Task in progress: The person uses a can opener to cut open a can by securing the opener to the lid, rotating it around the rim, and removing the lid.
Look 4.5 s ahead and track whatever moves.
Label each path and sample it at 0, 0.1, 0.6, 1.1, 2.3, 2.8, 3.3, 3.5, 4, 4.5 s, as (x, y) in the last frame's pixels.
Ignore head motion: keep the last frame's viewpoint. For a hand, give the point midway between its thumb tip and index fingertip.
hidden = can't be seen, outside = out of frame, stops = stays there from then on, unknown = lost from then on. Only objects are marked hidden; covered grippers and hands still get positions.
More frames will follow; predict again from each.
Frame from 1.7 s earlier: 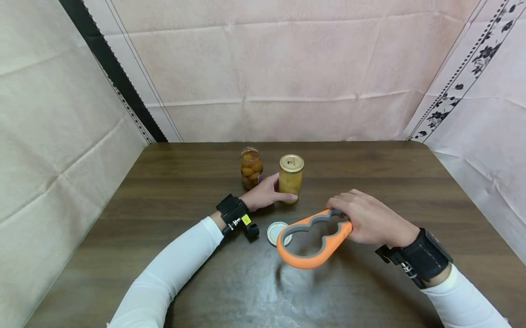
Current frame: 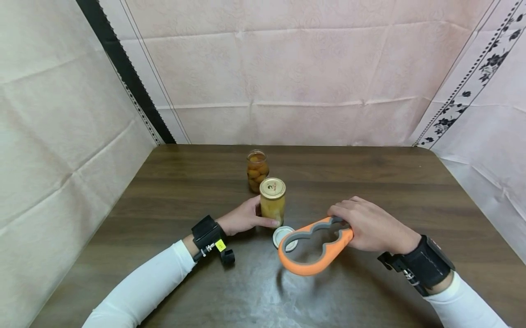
yellow jar with gold lid: (273, 201) (273, 202) (276, 209) (281, 213) stops
orange and gray jar opener: (316, 245) (315, 245) (315, 245) (313, 248) (294, 231) (285, 222) (278, 211) (278, 211) (275, 209) (274, 207)
white round jar lid: (285, 239) (286, 240) (290, 247) (294, 253) stops
left hand: (278, 210) (278, 211) (280, 219) (284, 225) (284, 225) (299, 224) (292, 215) (288, 212) stops
right hand: (333, 229) (332, 229) (333, 229) (329, 228) (311, 210) (305, 203) (300, 195) stops

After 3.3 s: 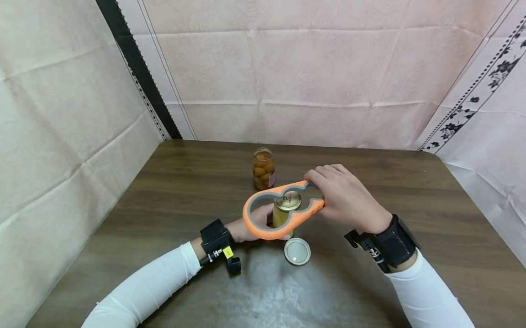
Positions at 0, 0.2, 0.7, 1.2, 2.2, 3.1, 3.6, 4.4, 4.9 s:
orange and gray jar opener: (285, 209) (284, 209) (282, 207) (280, 205) (279, 202) (279, 199) stops
right hand: (307, 193) (305, 193) (304, 194) (303, 191) (302, 189) (311, 200) (312, 205) (314, 205) (311, 189)

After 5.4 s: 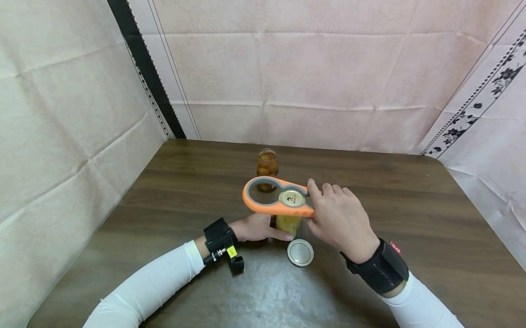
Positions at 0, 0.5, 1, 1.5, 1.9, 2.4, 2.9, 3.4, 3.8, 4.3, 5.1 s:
right hand: (311, 198) (318, 203) (319, 205) (317, 206) (313, 201) stops

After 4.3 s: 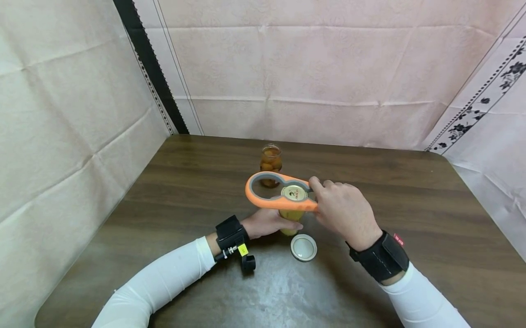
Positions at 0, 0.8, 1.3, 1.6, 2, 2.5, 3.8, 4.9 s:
right hand: (317, 198) (317, 196) (316, 197) (316, 196) (315, 196) (315, 196) (315, 194) (314, 186)

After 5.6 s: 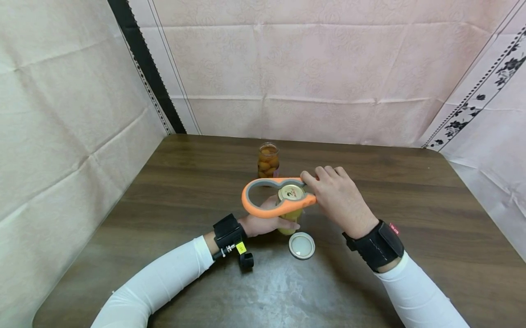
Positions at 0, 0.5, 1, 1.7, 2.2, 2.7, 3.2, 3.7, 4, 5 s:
left hand: (301, 206) (300, 205) (300, 206) (298, 204) (299, 205) (298, 204) (299, 203) (298, 200) (295, 193) (294, 190)
right hand: (311, 185) (310, 185) (309, 184) (307, 178) (304, 178) (302, 178) (300, 176) (299, 174) stops

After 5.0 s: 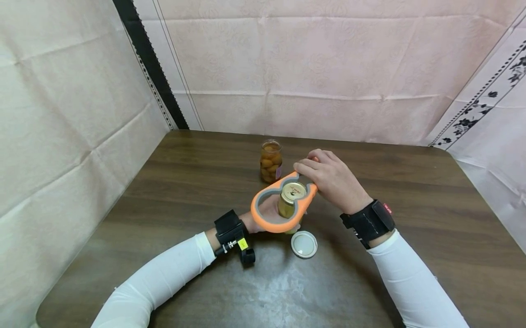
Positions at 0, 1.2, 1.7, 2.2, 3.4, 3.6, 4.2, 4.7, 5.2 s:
right hand: (299, 170) (298, 167) (297, 167) (296, 166) (289, 168) (289, 167) (288, 166) stops

